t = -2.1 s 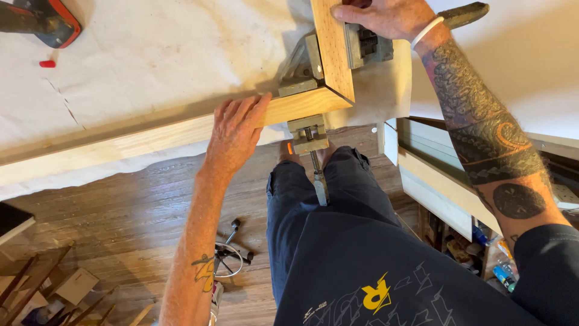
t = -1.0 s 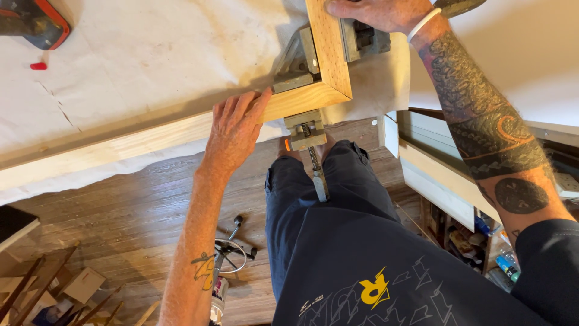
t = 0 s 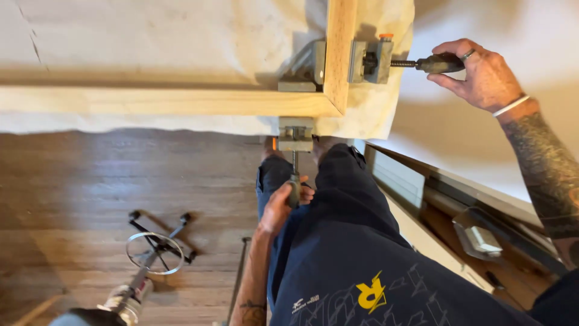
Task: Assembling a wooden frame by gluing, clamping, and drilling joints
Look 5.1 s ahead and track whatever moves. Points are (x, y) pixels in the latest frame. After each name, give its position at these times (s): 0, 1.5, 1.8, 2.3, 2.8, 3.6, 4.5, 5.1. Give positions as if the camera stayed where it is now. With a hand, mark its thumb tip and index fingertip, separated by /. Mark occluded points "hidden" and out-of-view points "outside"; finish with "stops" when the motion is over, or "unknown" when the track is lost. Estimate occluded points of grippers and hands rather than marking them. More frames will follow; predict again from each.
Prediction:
left hand: (291, 186)/(307, 180) (295, 197)/(309, 187) (300, 198)/(305, 188) (305, 194)/(290, 190) (300, 201)/(302, 193) (304, 197)/(301, 190) (296, 200)/(303, 189) (304, 197)/(290, 187)
right hand: (435, 79)/(442, 52) (436, 77)/(449, 51) (440, 76)/(446, 50) (446, 55)/(459, 76) (440, 76)/(450, 53) (437, 79)/(453, 57) (443, 74)/(447, 56) (449, 56)/(447, 66)

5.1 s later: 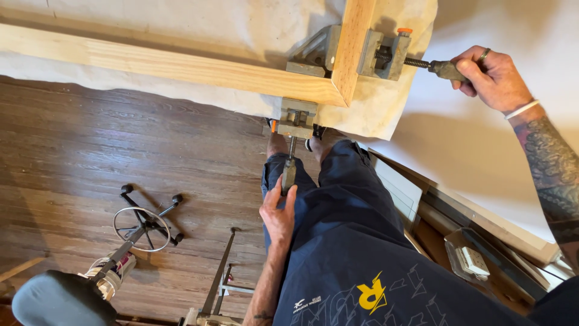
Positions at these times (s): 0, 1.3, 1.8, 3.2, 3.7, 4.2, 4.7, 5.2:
long mitred pine strip: (169, 64) (169, 64) (169, 64) (162, 67) (171, 65) (187, 70) stops
left hand: (294, 188)/(281, 175) (283, 187)/(284, 180) (250, 134)/(235, 115) (251, 94)/(258, 60) (253, 89)/(260, 58) (250, 138)/(238, 120) (298, 180)/(295, 186) (303, 180)/(286, 184)
right hand: (459, 61)/(456, 71) (458, 54)/(454, 81) (410, 99)/(409, 93) unknown

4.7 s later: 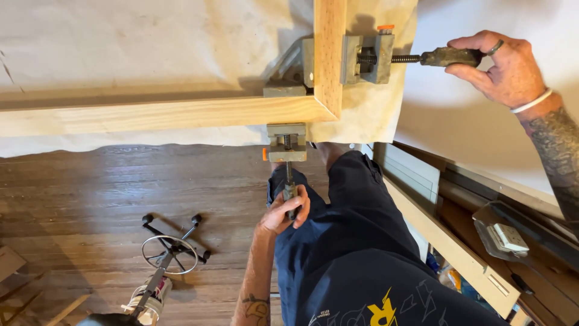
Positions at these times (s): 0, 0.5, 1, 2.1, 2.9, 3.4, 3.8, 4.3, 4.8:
long mitred pine strip: (166, 115) (166, 115) (166, 115) (166, 115) (185, 110) (184, 111) (188, 112) (197, 118) (201, 119)
mitred pine strip: (329, 47) (329, 47) (329, 47) outside outside outside outside stops
left hand: (302, 199)/(301, 204) (308, 194)/(291, 202) (247, 151)/(232, 133) (320, 49)/(327, 2) (328, 91)/(319, 85) (318, 90)/(317, 94) (319, 80)/(314, 96) (321, 87)/(315, 95) (315, 91)/(319, 93)
right hand: (449, 71)/(458, 44) (453, 57)/(451, 43) (401, 116)/(409, 108) (321, 120)/(334, 114) (313, 112)/(317, 108) (311, 110)/(313, 105) stops

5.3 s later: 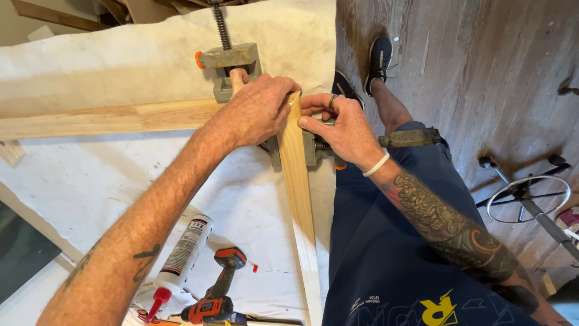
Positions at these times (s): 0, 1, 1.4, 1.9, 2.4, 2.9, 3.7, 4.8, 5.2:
left hand: (287, 107)/(293, 97) (282, 110)/(292, 81) (283, 109)/(291, 84) (283, 109)/(292, 85) (285, 109)/(293, 90) (285, 109)/(292, 92) (286, 107)/(292, 91) (281, 104)/(292, 95) (278, 104)/(290, 95)
right hand: (300, 122)/(299, 107) (301, 121)/(300, 91) (300, 120)/(299, 91) (300, 121)/(316, 93) (296, 125)/(317, 102) (297, 122)/(324, 104) (294, 123)/(320, 101) (435, 117)/(439, 127) (407, 160)/(405, 126)

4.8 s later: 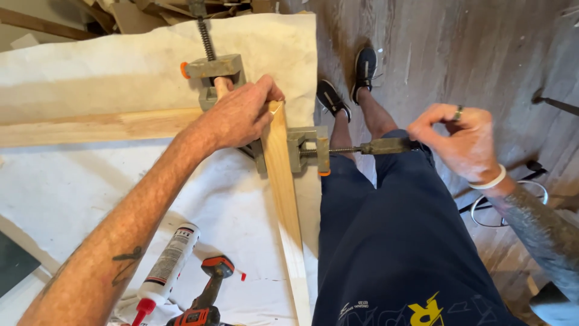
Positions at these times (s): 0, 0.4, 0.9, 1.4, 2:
right hand: (412, 124)/(416, 134) (387, 166)/(384, 133) (387, 157)/(383, 135) (391, 157)/(381, 134) (393, 147)/(382, 143)

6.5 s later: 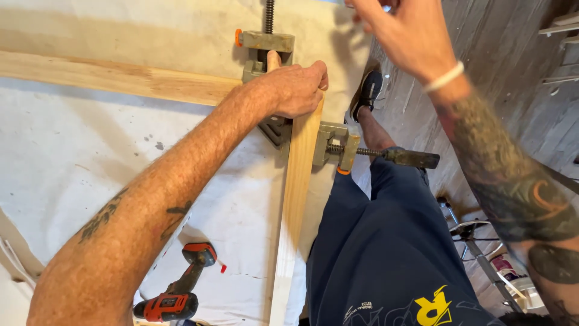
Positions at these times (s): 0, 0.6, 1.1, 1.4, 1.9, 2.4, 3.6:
mitred pine strip: (149, 81) (270, 108) stops
left hand: (311, 94)/(319, 90) (241, 156)/(235, 133) (280, 193)/(268, 187) (280, 202)/(267, 195) (282, 202)/(267, 195) (282, 200)/(263, 196) (273, 203)/(254, 199)
right hand: (359, 4)/(363, 26) (337, 123)/(305, 99) (339, 118)/(292, 108) (335, 121)/(286, 118) (340, 117)/(294, 128) (357, 102)/(316, 115) (291, 127)/(284, 72)

